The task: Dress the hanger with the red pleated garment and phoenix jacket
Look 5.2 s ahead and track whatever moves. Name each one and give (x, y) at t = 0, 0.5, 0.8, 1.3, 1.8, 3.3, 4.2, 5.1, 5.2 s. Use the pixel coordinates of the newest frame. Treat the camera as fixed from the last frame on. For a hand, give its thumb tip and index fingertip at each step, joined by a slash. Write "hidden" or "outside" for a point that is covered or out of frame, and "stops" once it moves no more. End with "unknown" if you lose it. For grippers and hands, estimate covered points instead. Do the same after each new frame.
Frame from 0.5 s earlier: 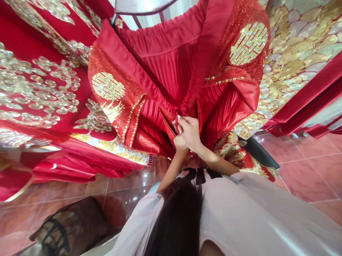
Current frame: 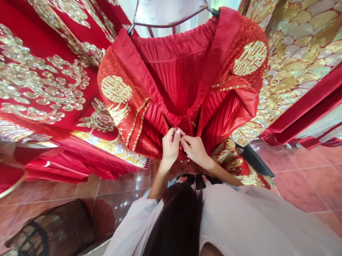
red pleated skirt: (179, 103) (181, 106) (181, 107) (181, 109) (181, 110) (183, 108) (181, 111) stops
left hand: (175, 131)/(180, 134) (187, 138)/(190, 145) (182, 139)/(182, 134) (183, 124)/(174, 129) (154, 130)/(157, 135) (167, 96)/(159, 92) (145, 63)/(127, 67) (178, 71)/(174, 76) (178, 73)/(176, 76)
right hand: (181, 138)/(181, 146) (183, 129)/(184, 137) (182, 135)/(183, 135) (182, 137)/(182, 138) (180, 138)/(181, 139) (203, 78)/(200, 77) (229, 56)/(221, 56) (178, 67)/(170, 70) (177, 67)/(174, 75)

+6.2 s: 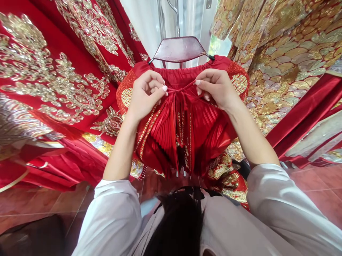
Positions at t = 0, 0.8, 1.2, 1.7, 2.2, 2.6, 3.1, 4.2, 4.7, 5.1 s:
red pleated skirt: (183, 121) (182, 114) (182, 120) (181, 120) (185, 116) (184, 115) (183, 123) (182, 119) (186, 110) (186, 110)
left hand: (168, 88)/(162, 89) (136, 53)/(135, 62) (153, 75)/(143, 68) (147, 64)/(129, 76) (164, 106)/(141, 92) (156, 128)/(159, 128) (140, 93)/(120, 79) (136, 56)/(146, 82) (202, 163)/(203, 160) (212, 176)/(210, 174)
right hand: (193, 85)/(198, 87) (228, 46)/(238, 66) (214, 63)/(221, 68) (237, 64)/(232, 79) (224, 104)/(242, 86) (218, 129)/(213, 133) (242, 82)/(240, 74) unknown

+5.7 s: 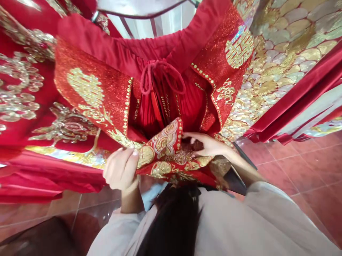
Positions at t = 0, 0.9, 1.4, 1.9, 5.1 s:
red and gold phoenix jacket: (171, 155) (127, 218) hidden (22, 169) (85, 152)
maroon hanger with metal hook: (142, 6) (142, 6) (142, 6) (142, 6) outside
left hand: (137, 160)/(142, 153) (157, 166)/(158, 159) unknown
right hand: (189, 160)/(180, 141) (149, 156)/(150, 155) (142, 208)/(139, 186) (31, 66)/(61, 57) (178, 27)/(187, 29)

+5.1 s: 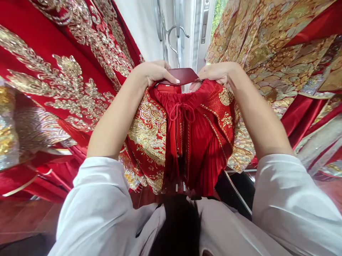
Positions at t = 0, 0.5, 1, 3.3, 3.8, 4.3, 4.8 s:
red and gold phoenix jacket: (147, 139) (146, 140) (149, 135) (174, 124) (178, 128) (180, 125) (183, 125)
maroon hanger with metal hook: (181, 75) (178, 75) (188, 75) (179, 76) stops
left hand: (179, 86)/(176, 81) (179, 87)/(179, 81) (197, 64)/(195, 58) unknown
right hand: (194, 86)/(199, 87) (185, 92)/(189, 86) (188, 61)/(195, 66) (223, 141)/(213, 124) (194, 85)/(193, 81) (216, 96)/(213, 96) (225, 102)/(243, 96)

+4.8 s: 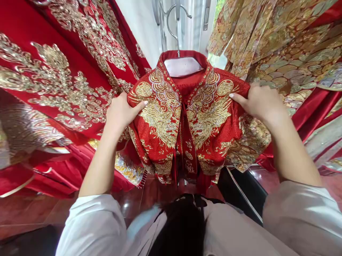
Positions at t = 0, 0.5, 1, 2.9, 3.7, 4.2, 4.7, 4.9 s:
red and gold phoenix jacket: (184, 121) (182, 119) (181, 118) (184, 111) (183, 123) (183, 126) stops
left hand: (148, 103)/(136, 99) (159, 67)/(142, 80) (141, 96)/(140, 99) (168, 167)/(170, 169) (184, 170)/(182, 167) (182, 171)/(181, 166) (184, 170)/(180, 164) (184, 168)/(178, 163)
right hand: (230, 96)/(250, 90) (197, 57)/(202, 72) (230, 88)/(226, 83) (196, 163)/(198, 162) (189, 171)/(192, 165) (188, 170)/(193, 165) stops

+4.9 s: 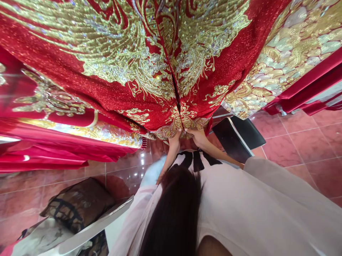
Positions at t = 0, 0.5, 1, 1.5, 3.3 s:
red and gold phoenix jacket: (172, 75) (173, 75) (173, 74) (173, 75) (166, 58)
left hand: (181, 128)/(175, 123) (181, 130)/(174, 124) (180, 130)/(173, 125) (181, 130)/(178, 128) (181, 136)/(172, 129)
right hand: (184, 130)/(189, 123) (182, 123)/(184, 122) (184, 136)/(188, 143) (180, 130)/(184, 134) outside

